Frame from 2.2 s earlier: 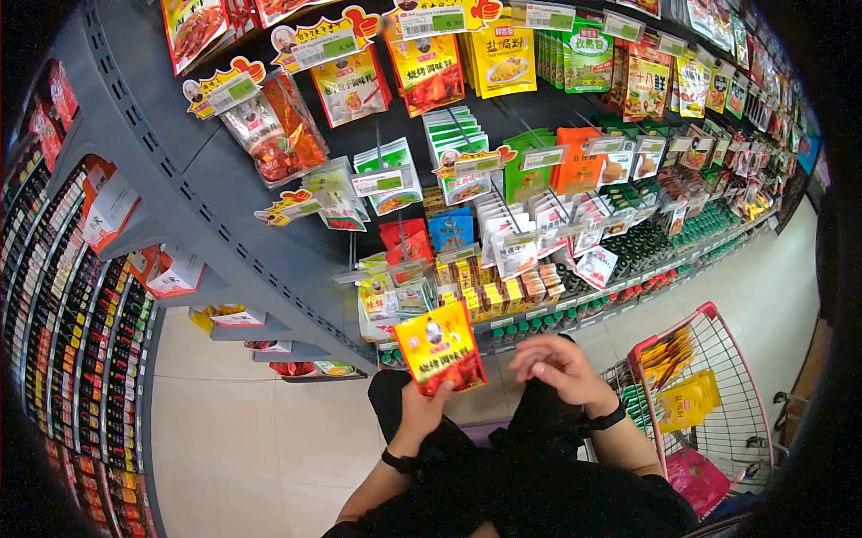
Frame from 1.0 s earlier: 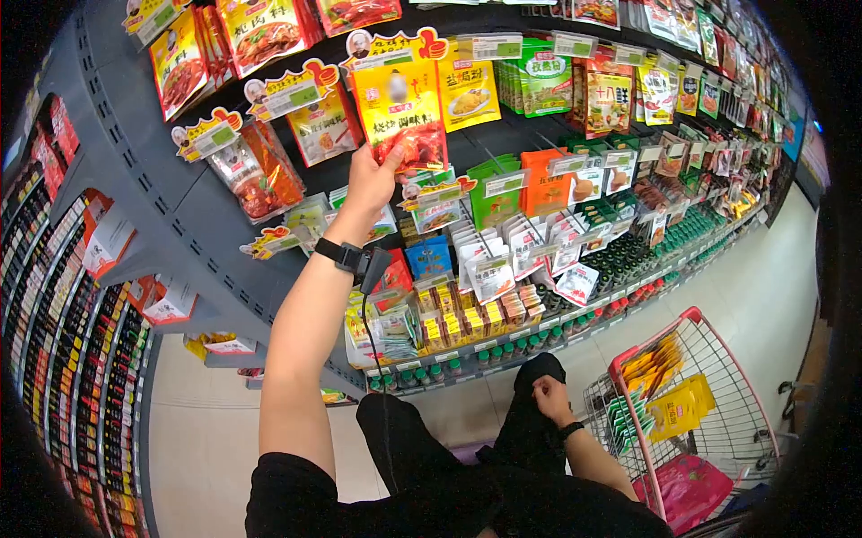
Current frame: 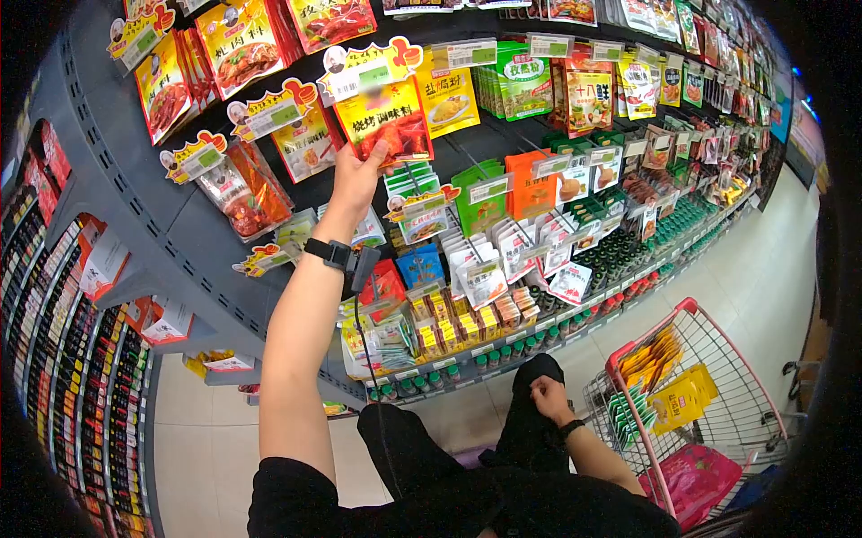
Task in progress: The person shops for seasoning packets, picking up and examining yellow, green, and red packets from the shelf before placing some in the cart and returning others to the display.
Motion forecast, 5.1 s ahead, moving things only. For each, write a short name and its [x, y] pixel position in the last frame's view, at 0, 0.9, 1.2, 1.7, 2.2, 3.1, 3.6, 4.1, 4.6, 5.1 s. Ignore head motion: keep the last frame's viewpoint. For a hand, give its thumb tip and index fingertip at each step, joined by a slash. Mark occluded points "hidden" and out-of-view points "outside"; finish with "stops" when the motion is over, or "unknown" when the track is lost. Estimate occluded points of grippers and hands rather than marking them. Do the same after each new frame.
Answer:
yellow and red barbecue seasoning packet: [382, 118] [379, 122] [382, 115] [377, 124] [380, 129] [378, 121] [381, 115] [379, 120] [380, 126] [391, 141]
left hand: [382, 137]/[383, 133] [380, 138]/[380, 137] [382, 128]/[383, 125] [375, 139]/[378, 136] [380, 147]/[381, 143] [375, 135]/[376, 133] [378, 116]/[379, 111] [376, 137]/[377, 134] [378, 144]/[376, 139] [387, 165]/[386, 158]

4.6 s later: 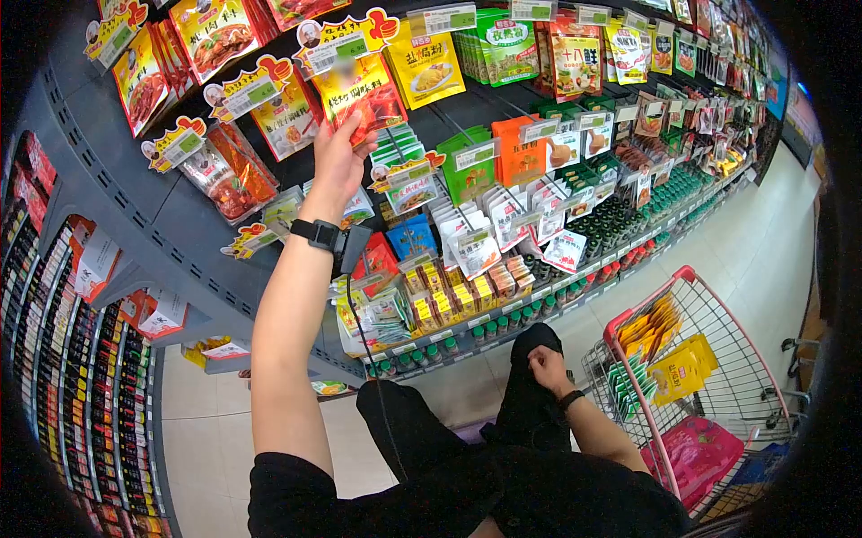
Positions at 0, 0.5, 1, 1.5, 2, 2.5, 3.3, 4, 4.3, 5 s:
yellow and red barbecue seasoning packet: [358, 95] [371, 110] [359, 93] [359, 88] [358, 92] [364, 95] [373, 81] [357, 91] stops
left hand: [357, 114]/[356, 109] [367, 134]/[366, 128] [358, 111]/[354, 105] [346, 91]/[351, 93] [340, 97]/[346, 103] [353, 98]/[355, 105] [353, 77]/[357, 81] [344, 96]/[348, 104] [341, 99]/[341, 108] [338, 109]/[311, 119]

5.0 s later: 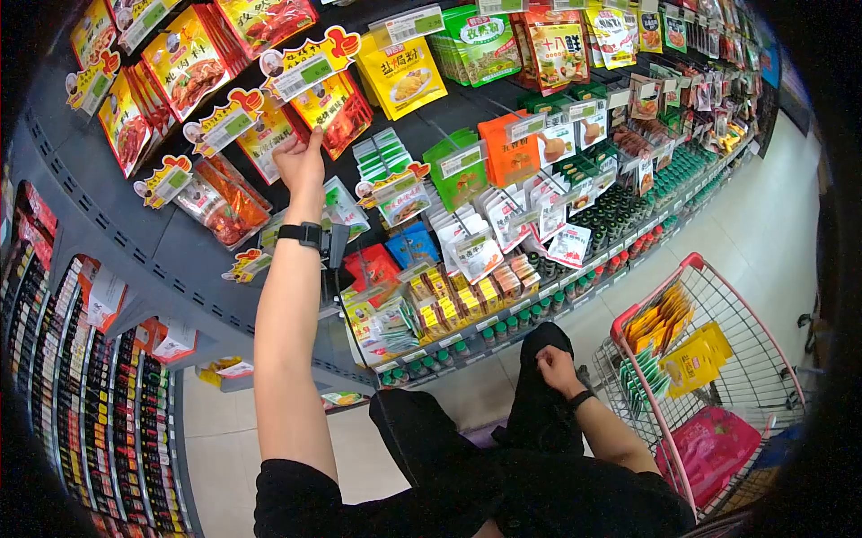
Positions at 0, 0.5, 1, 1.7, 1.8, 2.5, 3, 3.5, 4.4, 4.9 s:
yellow salt-baked chicken powder packet: [690, 364] [690, 364] [690, 364] [690, 364] [690, 364] [681, 362] [702, 323] [519, 337] [385, 329] [340, 176]
left hand: [318, 129]/[294, 141] [403, 334]/[412, 350] [422, 392]/[420, 405] [459, 391]/[448, 406] [450, 390]/[441, 406] [455, 389]/[449, 404] [438, 385]/[441, 399] [470, 391]/[466, 383] [426, 373]/[428, 373] [427, 389]/[430, 394]
right hand: [543, 358]/[541, 356] [540, 361]/[539, 358] [533, 355]/[533, 354] [710, 340]/[712, 342] [709, 368]/[711, 366] [684, 361]/[696, 361] [714, 317]/[715, 303] [520, 331]/[513, 310] [401, 334]/[394, 321] [353, 216]/[353, 196]

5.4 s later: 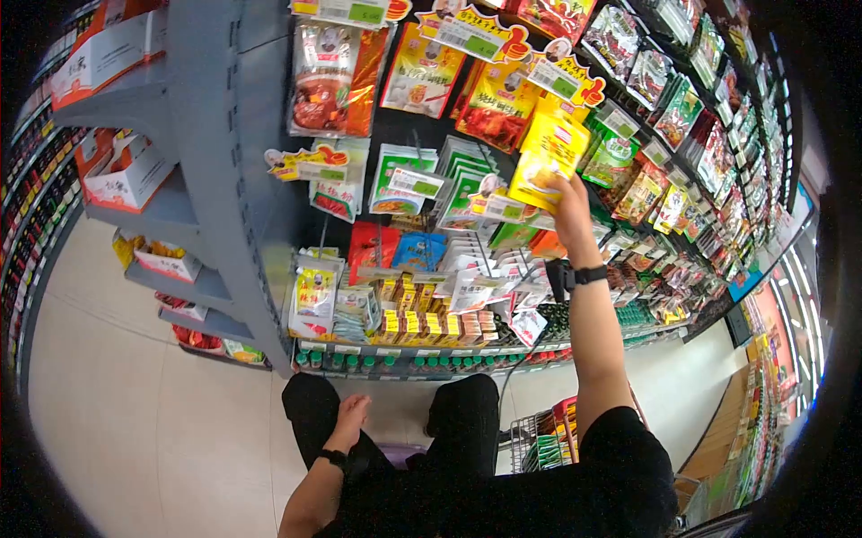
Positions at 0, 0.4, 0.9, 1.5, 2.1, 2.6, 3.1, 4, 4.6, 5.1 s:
yellow salt-baked chicken powder packet: [548, 157] [592, 154] [584, 151] [560, 132] [561, 139] stops
green and white seasoning packet: hidden hidden hidden hidden hidden hidden hidden [438, 419] [466, 388] [449, 353]
left hand: [367, 397]/[370, 404] [383, 396]/[383, 402] [378, 397]/[379, 403] [372, 395]/[372, 401] [383, 399]/[381, 402] [386, 401]/[386, 407] [388, 403]/[387, 409] [413, 421]/[438, 417] [458, 402]/[455, 399] [428, 415]/[420, 424]
right hand: [552, 178]/[549, 168] [598, 166]/[594, 164] [598, 155]/[593, 163] [574, 158]/[583, 156] [636, 368]/[631, 374] [559, 469]/[551, 482] [579, 465]/[577, 471] [478, 398]/[472, 388] [482, 416]/[475, 416] [471, 369]/[462, 369]

